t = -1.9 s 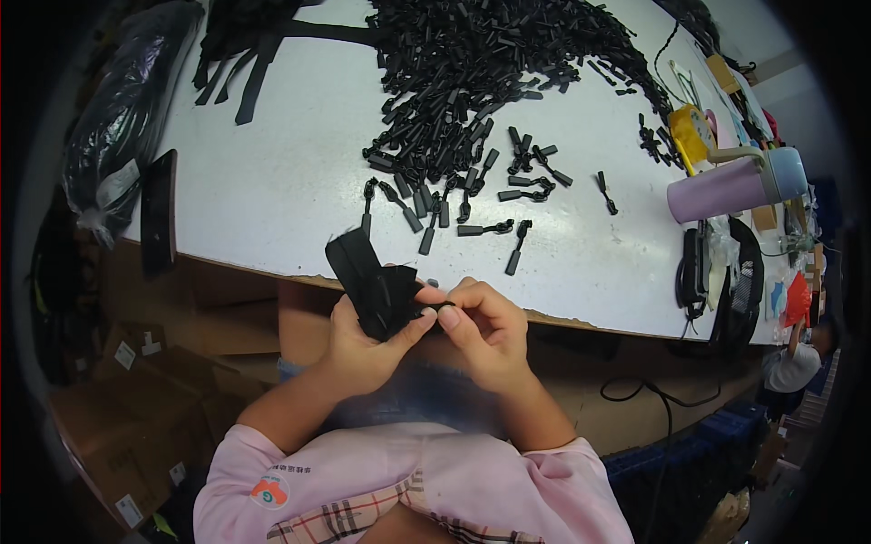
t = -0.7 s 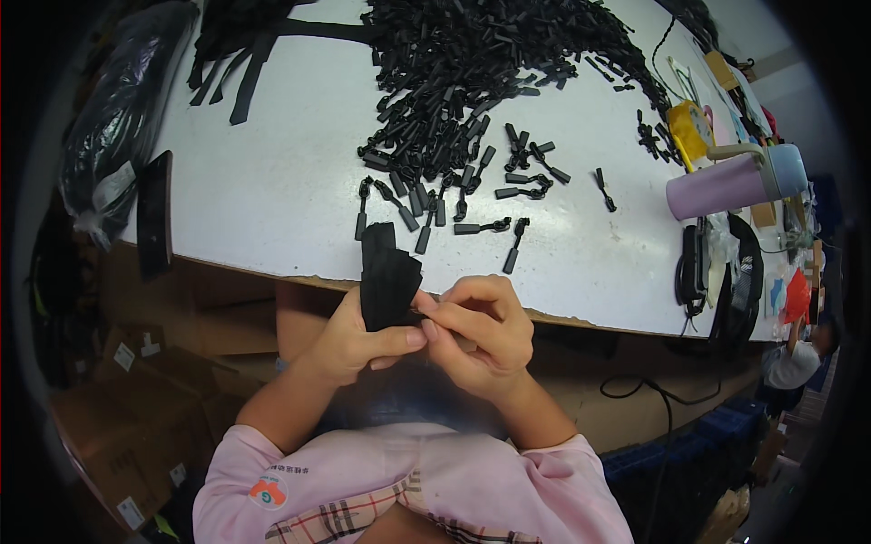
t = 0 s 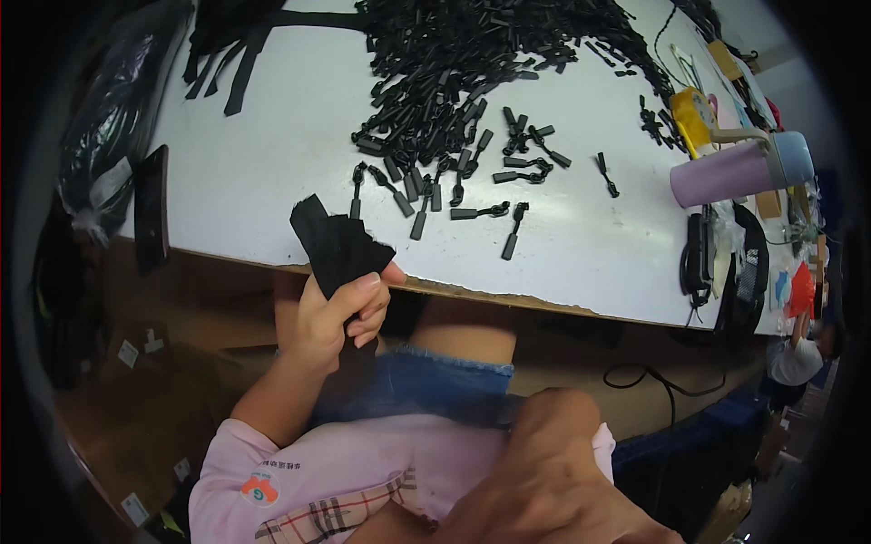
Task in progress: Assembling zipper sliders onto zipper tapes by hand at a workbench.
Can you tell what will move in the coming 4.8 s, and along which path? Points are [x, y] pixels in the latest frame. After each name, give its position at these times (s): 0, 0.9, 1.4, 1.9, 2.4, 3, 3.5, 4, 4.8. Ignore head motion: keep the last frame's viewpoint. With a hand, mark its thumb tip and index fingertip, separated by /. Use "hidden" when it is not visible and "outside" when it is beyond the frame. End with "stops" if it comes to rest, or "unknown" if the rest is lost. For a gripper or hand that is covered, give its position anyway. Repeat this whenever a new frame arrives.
bundle of black zipper tapes: [339, 250] [386, 265] [369, 281] [353, 267] [355, 268] [352, 268] [359, 267] [360, 264] [360, 272]
black zipper slider with gray pull: hidden [446, 227] [446, 227] [446, 227] [428, 278] [432, 280] [430, 297] [433, 293] [434, 301]
left hand: [372, 268]/[395, 279] [413, 296]/[430, 307] [425, 324]/[423, 301] [404, 299]/[413, 289] [418, 292]/[415, 279] [423, 297]/[419, 274] [417, 304]/[418, 288] [418, 301]/[422, 286] [424, 310]/[424, 292]
right hand: outside [450, 274]/[468, 222] [442, 325]/[445, 321] [459, 252]/[463, 237] [451, 285]/[454, 273] [444, 291]/[443, 278] [442, 305]/[444, 301] [445, 300]/[444, 297] [436, 307]/[429, 306]

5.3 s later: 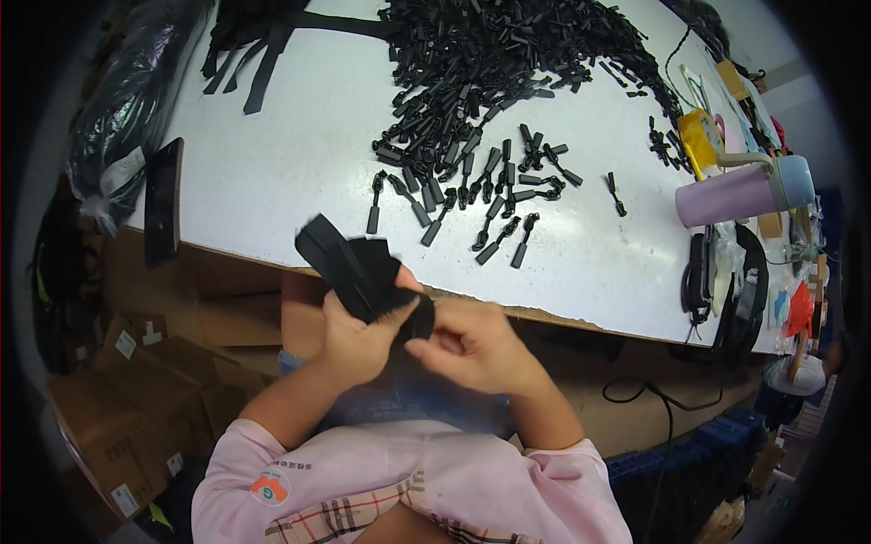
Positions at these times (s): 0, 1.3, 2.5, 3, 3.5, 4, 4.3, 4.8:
bundle of black zipper tapes: [358, 273] [375, 273] [384, 274] [365, 279] [377, 272] [371, 279] [368, 279] [366, 257]
black zipper slider with gray pull: [498, 241] [498, 241] [438, 278] [438, 279] [445, 294] [443, 293] [445, 301] hidden
left hand: [423, 307]/[415, 294] [424, 301]/[423, 291] [433, 303]/[434, 288] [427, 299]/[428, 274] [436, 310]/[440, 290] [433, 305]/[436, 283] [431, 308]/[434, 296] [406, 282]/[409, 285]
right hand: [420, 341]/[428, 328] [494, 245]/[507, 236] [456, 300]/[456, 287] [445, 306]/[449, 295] [448, 307]/[451, 303] [446, 306]/[447, 302] [447, 312]/[446, 304] [413, 351]/[417, 329]

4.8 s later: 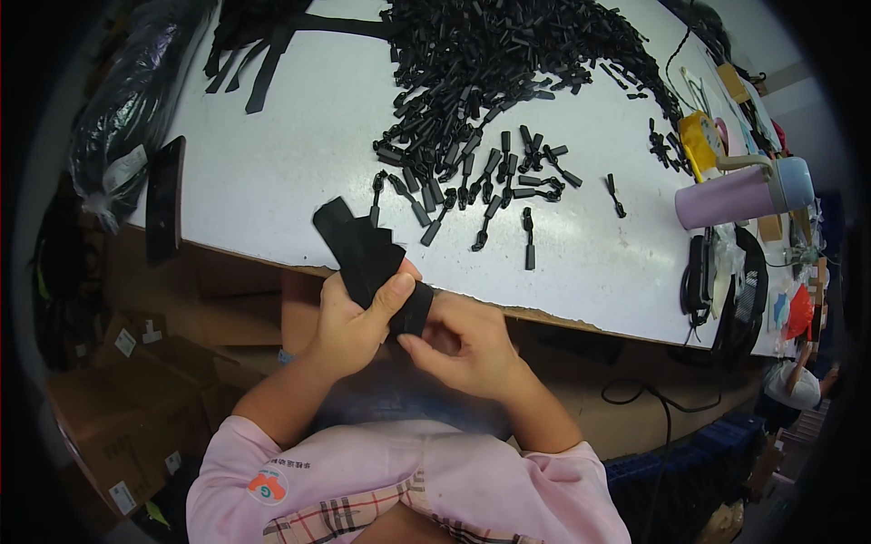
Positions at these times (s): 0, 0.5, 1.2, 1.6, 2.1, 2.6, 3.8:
bundle of black zipper tapes: [365, 257] [368, 279] [385, 270] [386, 275] [387, 275] [371, 276] [370, 278]
black zipper slider with gray pull: [487, 223] [487, 223] [481, 220] [441, 281] [439, 278] [445, 285] [443, 299]
left hand: [404, 282]/[407, 285] [425, 328]/[421, 296] [424, 296]/[430, 292] [436, 304]/[431, 292] [436, 306]/[434, 293] [432, 298]/[429, 270] [432, 308]/[436, 292]
right hand: [411, 351]/[415, 329] [438, 322]/[436, 313] [466, 272]/[476, 248] [468, 295]/[476, 283] [461, 301]/[461, 291] [446, 303]/[452, 293] [446, 310]/[441, 308]

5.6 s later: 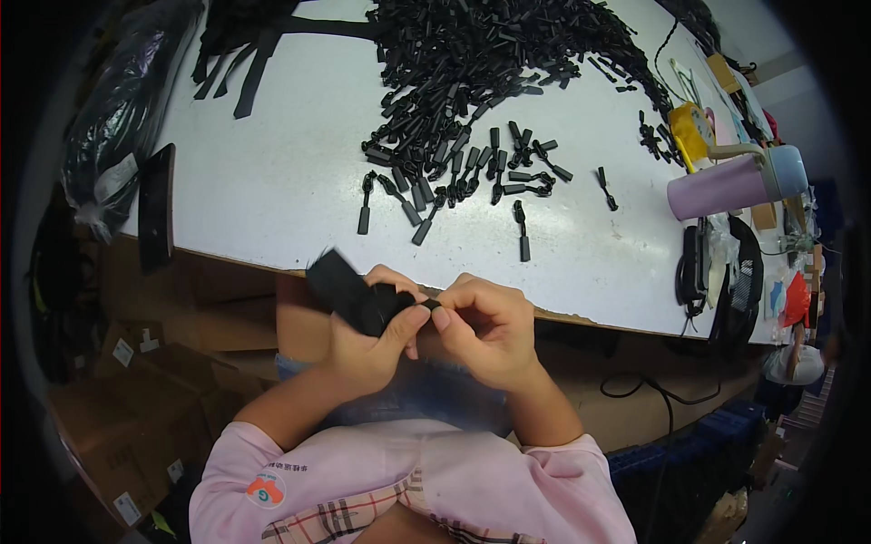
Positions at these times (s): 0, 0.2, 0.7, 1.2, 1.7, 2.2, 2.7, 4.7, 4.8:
bundle of black zipper tapes: [357, 296] [351, 322] [365, 267] [375, 276] [360, 275] [364, 269] [351, 276] [373, 264] [373, 264]
black zipper slider with gray pull: [494, 150] [494, 150] [494, 165] [432, 275] [437, 283] [434, 297] [435, 288] hidden hidden
left hand: [424, 316]/[422, 304] [425, 319]/[417, 304] [415, 284]/[419, 282] [431, 301]/[424, 288] [427, 293]/[426, 269] [424, 305]/[430, 289] [420, 297]/[425, 278] [404, 272]/[417, 265] [405, 273]/[418, 266]
right hand: [440, 315]/[442, 319] [438, 302]/[433, 312] [501, 194]/[509, 194] [458, 298]/[461, 287] [440, 299]/[445, 290] [445, 311]/[446, 304] [434, 301]/[436, 295] [478, 235]/[489, 210] [480, 235]/[489, 211]

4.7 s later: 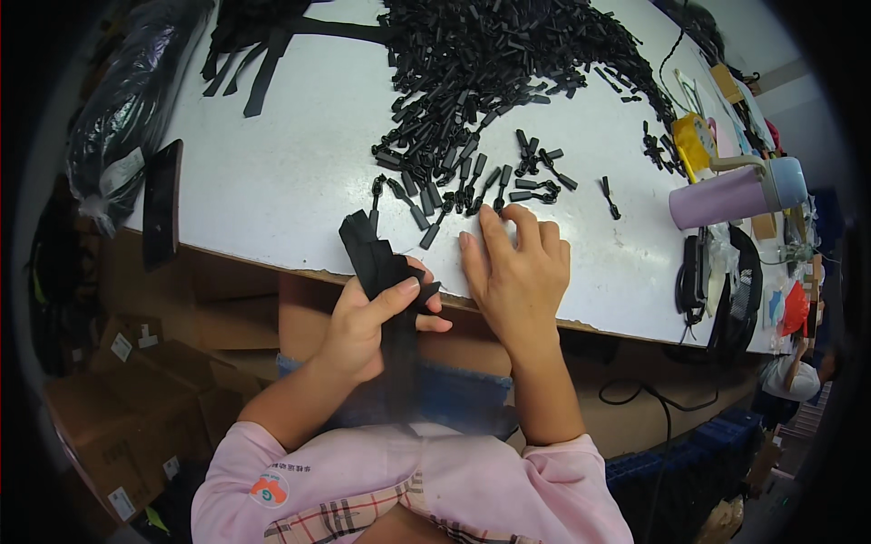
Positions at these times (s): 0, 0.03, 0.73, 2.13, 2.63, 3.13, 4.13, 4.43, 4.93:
bundle of black zipper tapes: [381, 267] [381, 266] [384, 274] [379, 268] [369, 274] [368, 262] [393, 269] [393, 313] [361, 289]
black zipper slider with gray pull: [502, 189] [502, 188] [456, 284] [451, 289] [450, 279] [446, 290] hidden hidden hidden
left hand: [412, 275]/[424, 269] [413, 276]/[425, 269] [445, 302]/[444, 292] [436, 308]/[448, 291] [434, 298]/[442, 280] [431, 296]/[437, 285] [410, 287]/[432, 307] [447, 332]/[441, 311] [434, 314]/[432, 299]
right hand: [484, 241]/[496, 216] [486, 240]/[496, 217] [470, 301]/[473, 290] [458, 305]/[459, 306] [452, 299]/[454, 293] [451, 303]/[453, 299] [440, 312]/[451, 289] [469, 297]/[459, 293] [445, 310]/[442, 310]

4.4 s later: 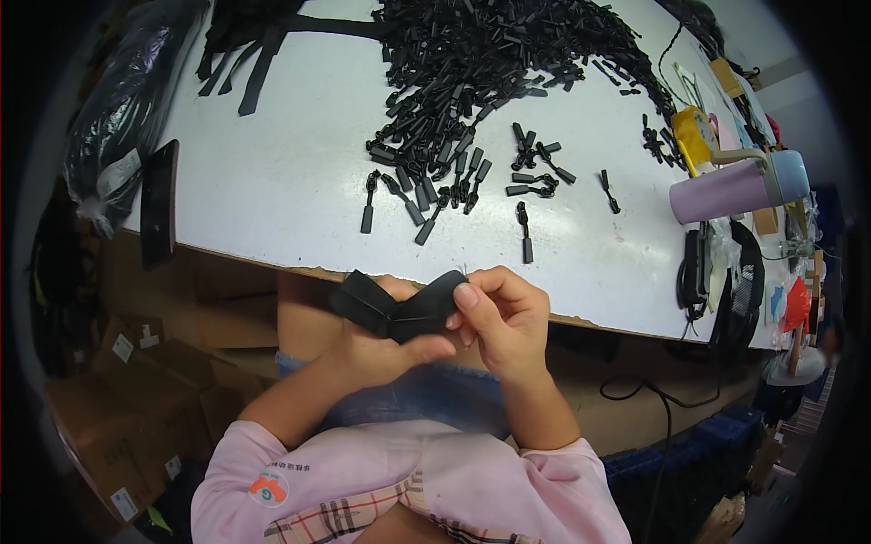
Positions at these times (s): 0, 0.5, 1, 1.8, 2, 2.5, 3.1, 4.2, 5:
bundle of black zipper tapes: [388, 310] [356, 286] [365, 262] [365, 262] [361, 264] [365, 264] [367, 267] [360, 268] [371, 282]
black zipper slider with gray pull: [478, 185] [478, 185] [476, 185] [422, 253] [426, 270] [433, 276] [430, 268] [430, 273] [433, 282]
left hand: [442, 329]/[436, 308] [429, 310]/[427, 296] [421, 287]/[418, 274] [425, 289]/[423, 276] [422, 286]/[422, 269] [421, 299]/[432, 280] [422, 297]/[436, 282] [420, 295]/[426, 274] [429, 312]/[426, 296]
right hand: [464, 293]/[454, 289] [440, 306]/[437, 306] [462, 237]/[472, 214] [446, 282]/[441, 272] [442, 284]/[444, 275] [447, 300]/[446, 300] [447, 293]/[445, 293] [441, 293]/[438, 294] [441, 304]/[445, 286]

